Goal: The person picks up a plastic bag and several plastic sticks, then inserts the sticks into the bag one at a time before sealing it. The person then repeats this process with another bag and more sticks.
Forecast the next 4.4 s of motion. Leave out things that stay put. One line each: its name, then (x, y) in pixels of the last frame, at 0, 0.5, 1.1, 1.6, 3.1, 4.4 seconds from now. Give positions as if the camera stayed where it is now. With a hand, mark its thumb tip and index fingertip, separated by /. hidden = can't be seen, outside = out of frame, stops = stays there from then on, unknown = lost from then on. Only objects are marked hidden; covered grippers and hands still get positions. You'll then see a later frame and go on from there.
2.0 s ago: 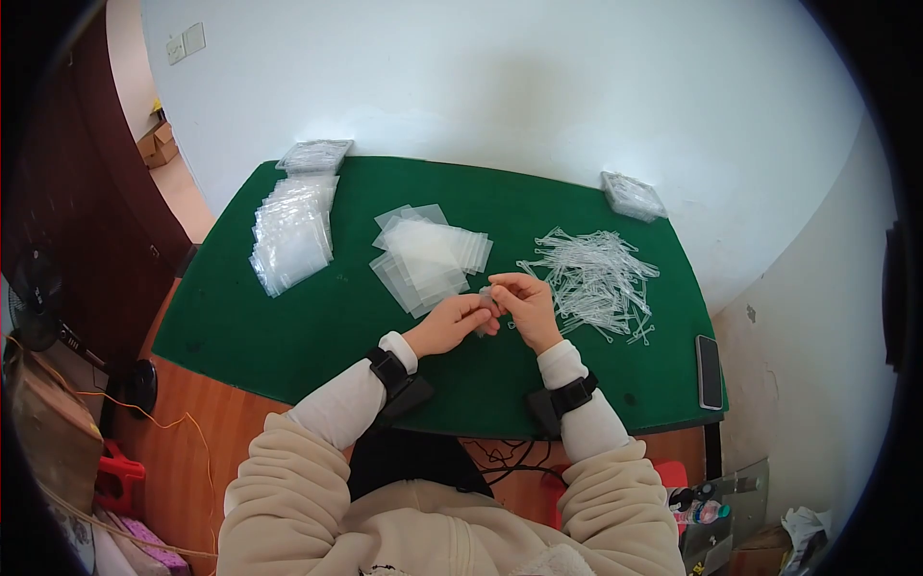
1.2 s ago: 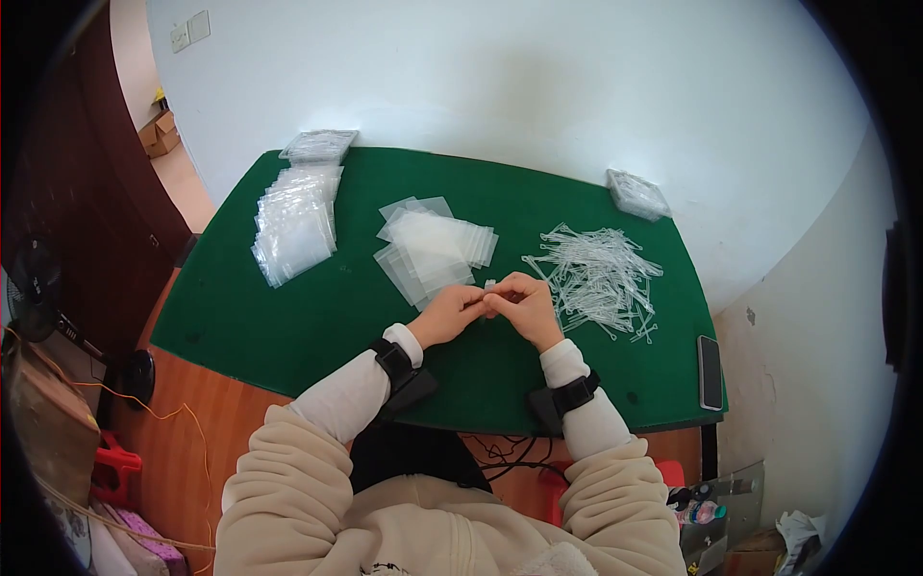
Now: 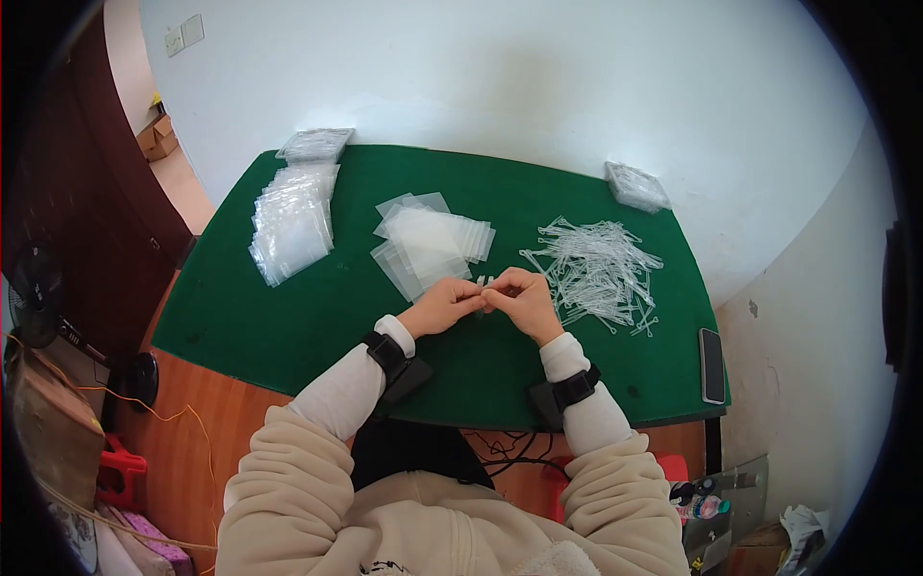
bundle of clear plastic sticks: (482, 294) (485, 292) (460, 277) (461, 278) (486, 299) (485, 307)
clear plastic stick with loop: hidden hidden (527, 310) (527, 313) (492, 292) hidden
left hand: (485, 302)/(490, 305) (487, 298)/(489, 305) (462, 265)/(472, 271) (463, 267)/(473, 273) (489, 295)/(500, 304) (489, 311)/(498, 314)
right hand: (487, 295)/(489, 293) (488, 294)/(490, 290) (533, 300)/(532, 295) (529, 309)/(531, 306) (500, 277)/(497, 266) (496, 295)/(490, 282)

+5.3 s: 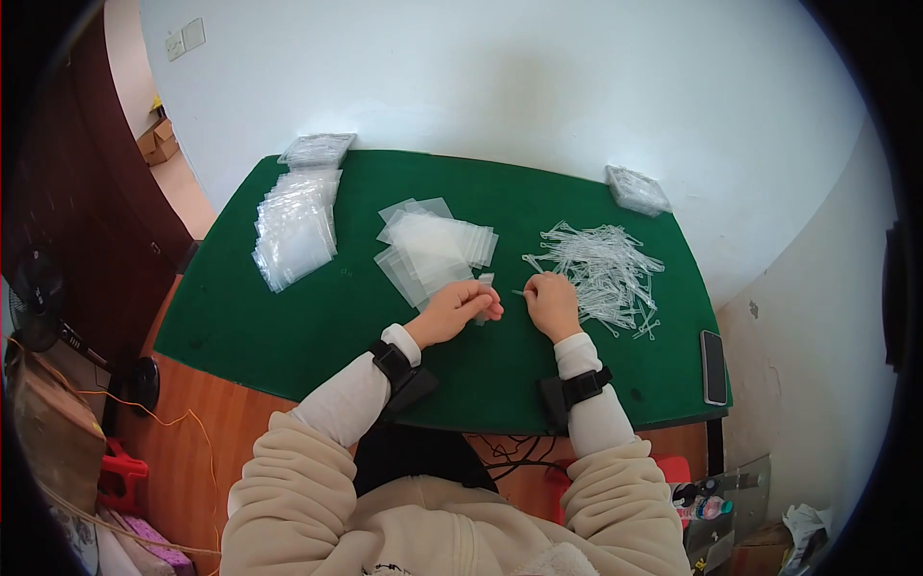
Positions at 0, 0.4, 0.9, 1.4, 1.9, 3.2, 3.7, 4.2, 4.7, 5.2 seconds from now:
bundle of clear plastic sticks: (483, 298) (469, 285) (473, 289) (483, 304) (489, 312) (491, 302) (490, 302) (431, 250) (419, 248) (411, 248)
clear plastic stick with loop: (526, 294) (511, 283) (489, 296) hidden hidden hidden hidden hidden hidden hidden
left hand: (489, 299)/(497, 303) (471, 277)/(480, 279) (478, 288)/(485, 291) (489, 302)/(498, 306) (495, 309)/(506, 317) (492, 307)/(495, 310) (491, 309)/(492, 313) (445, 254)/(451, 255) (421, 240)/(428, 239) (414, 241)/(420, 242)
right hand: (530, 291)/(533, 292) (513, 284)/(514, 282) (499, 300)/(501, 295) (502, 291)/(502, 273) (503, 295)/(503, 281) (491, 300)/(495, 300) (491, 301)/(495, 301) (490, 283)/(487, 277) (477, 286)/(468, 276) (471, 303)/(470, 301)

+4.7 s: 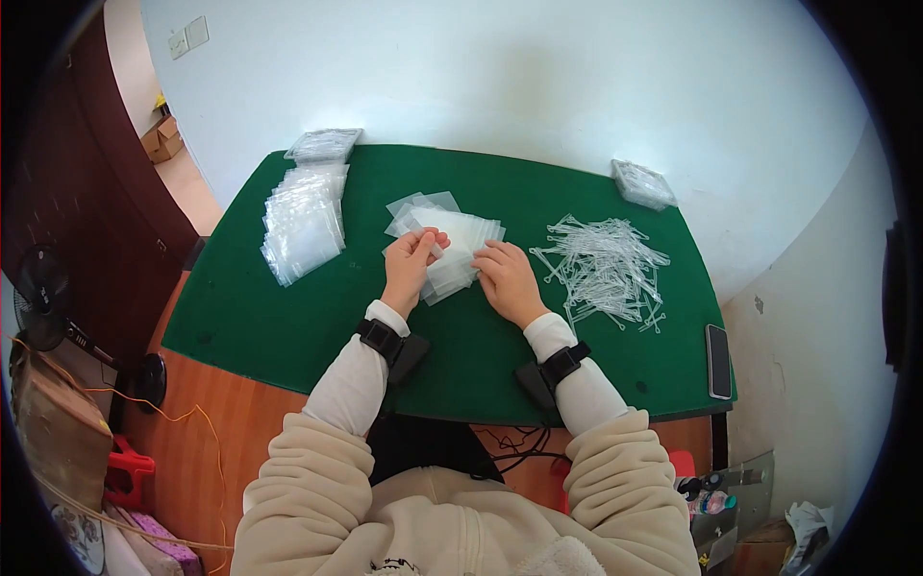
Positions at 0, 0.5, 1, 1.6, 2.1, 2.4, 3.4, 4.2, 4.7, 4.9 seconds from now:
bundle of clear plastic sticks: (427, 242) (419, 242) (431, 238) (447, 247) (448, 251) (456, 260) (479, 324) (482, 332) (483, 301) (484, 305)
clear zip bag: (463, 265) (468, 277) (482, 289) (505, 300) (490, 279) (483, 275) (486, 329) (486, 328) (487, 301) (487, 306)
left hand: (430, 233)/(436, 233) (422, 235)/(428, 235) (437, 234)/(445, 232) (449, 243)/(457, 242) (451, 245)/(460, 244) (457, 250)/(468, 248) (495, 310)/(501, 321) (476, 331)/(476, 324) (491, 298)/(483, 292) (493, 298)/(486, 293)
right hand: (485, 279)/(476, 269) (479, 296)/(478, 294) (485, 305)/(481, 271) (491, 322)/(482, 265) (481, 301)/(494, 243) (475, 296)/(492, 243) (492, 274)/(494, 282) (496, 281)/(503, 286) (501, 273)/(509, 276) (497, 279)/(504, 281)

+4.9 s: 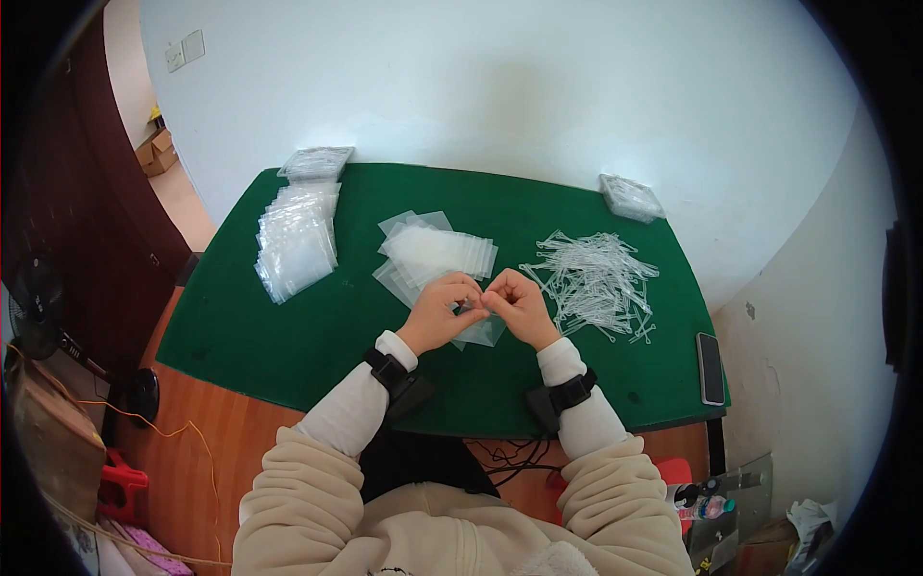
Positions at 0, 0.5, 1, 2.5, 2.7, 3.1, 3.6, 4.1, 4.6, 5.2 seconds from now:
bundle of clear plastic sticks: (475, 321) (473, 319) (467, 299) (461, 285) (462, 287) (464, 288) (466, 290) (471, 291) (467, 286) (470, 309)
clear zip bag: (477, 321) (475, 319) (471, 301) (463, 285) (464, 287) (465, 288) (468, 290) (473, 290) (469, 286) (472, 309)
left hand: (483, 313)/(476, 308) (484, 310)/(476, 307) (470, 288)/(463, 287) (429, 257)/(439, 259) (431, 256)/(449, 259) (436, 261)/(446, 259) (444, 269)/(439, 248) (463, 295)/(465, 281) (462, 287)/(449, 266) (456, 281)/(448, 290)
right hand: (487, 295)/(493, 297) (488, 297)/(491, 299) (518, 271)/(503, 273) (498, 280)/(494, 287) (496, 281)/(492, 289) (497, 281)/(490, 287) (495, 282)/(493, 280) (497, 283)/(493, 290) (489, 289)/(491, 297) (498, 287)/(497, 297)

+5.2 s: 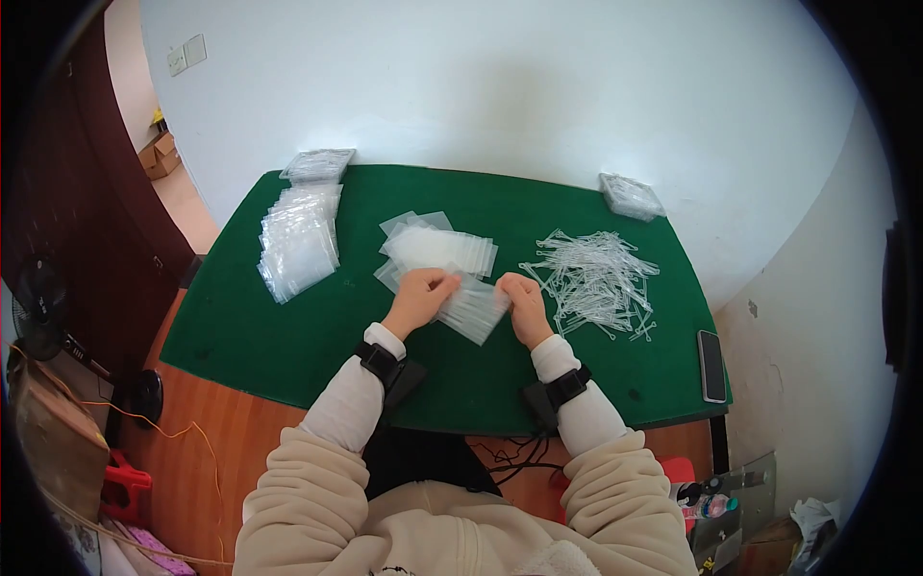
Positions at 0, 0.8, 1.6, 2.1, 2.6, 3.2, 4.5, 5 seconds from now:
bundle of clear plastic sticks: (470, 307) (477, 349) (481, 348) (484, 341) (491, 337) (485, 346) (470, 341) (476, 349)
clear zip bag: (472, 307) (476, 346) (479, 345) (482, 337) (490, 331) (485, 342) (470, 335) (476, 344)
left hand: (456, 279)/(448, 289) (480, 314)/(461, 318) (471, 307)/(463, 312) (466, 305)/(461, 309) (465, 302)/(459, 308) (466, 308)/(460, 308) (456, 306)/(449, 305) (466, 313)/(460, 312)
right hand: (497, 285)/(497, 295) (477, 299)/(481, 306) (477, 299)/(479, 307) (485, 293)/(487, 302) (495, 289)/(497, 293) (481, 310)/(487, 307) (490, 302)/(492, 300) (478, 313)/(481, 309)

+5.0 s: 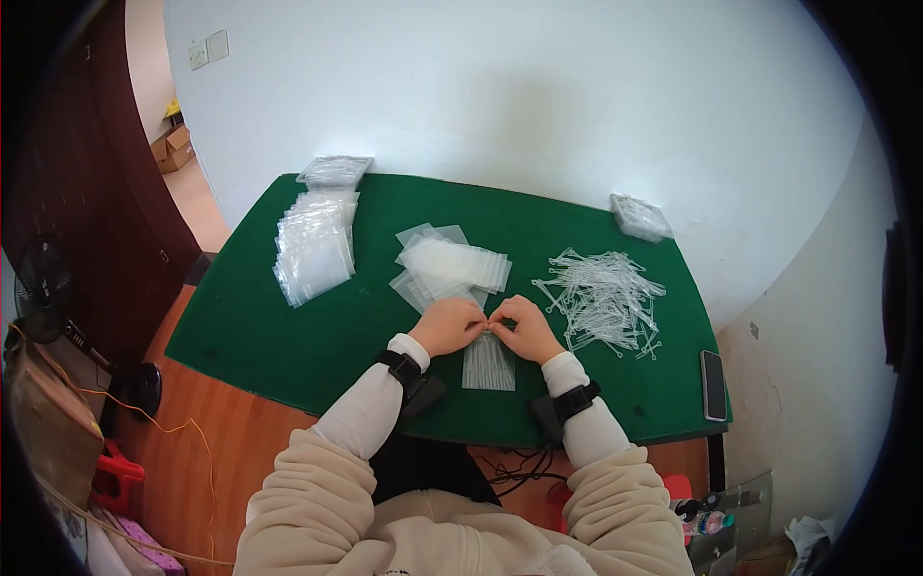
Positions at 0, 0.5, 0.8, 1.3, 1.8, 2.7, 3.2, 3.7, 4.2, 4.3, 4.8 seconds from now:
bundle of clear plastic sticks: (489, 361) (494, 359) (496, 353) (484, 358) (487, 360) (507, 349) (509, 341) (515, 353) (499, 363) stops
clear zip bag: (489, 357) (495, 353) (496, 348) (485, 353) (486, 356) (506, 343) (506, 336) (513, 350) (497, 357) stops
left hand: (481, 326)/(475, 325) (477, 324)/(470, 323) (477, 317)/(467, 316) (482, 324)/(471, 323) (484, 324)/(474, 323) (483, 325)/(473, 324) (473, 307)/(483, 305) (494, 332)/(501, 327) (486, 338)/(479, 345) (486, 336)/(479, 344) (490, 325)/(480, 333)
right hand: (493, 327)/(496, 323) (499, 323)/(503, 320) (502, 320)/(506, 318) (499, 322)/(503, 319) (498, 316)/(500, 315) (512, 302)/(511, 303) (519, 295)/(516, 301) (498, 304)/(494, 312) (494, 314)/(494, 322) stops

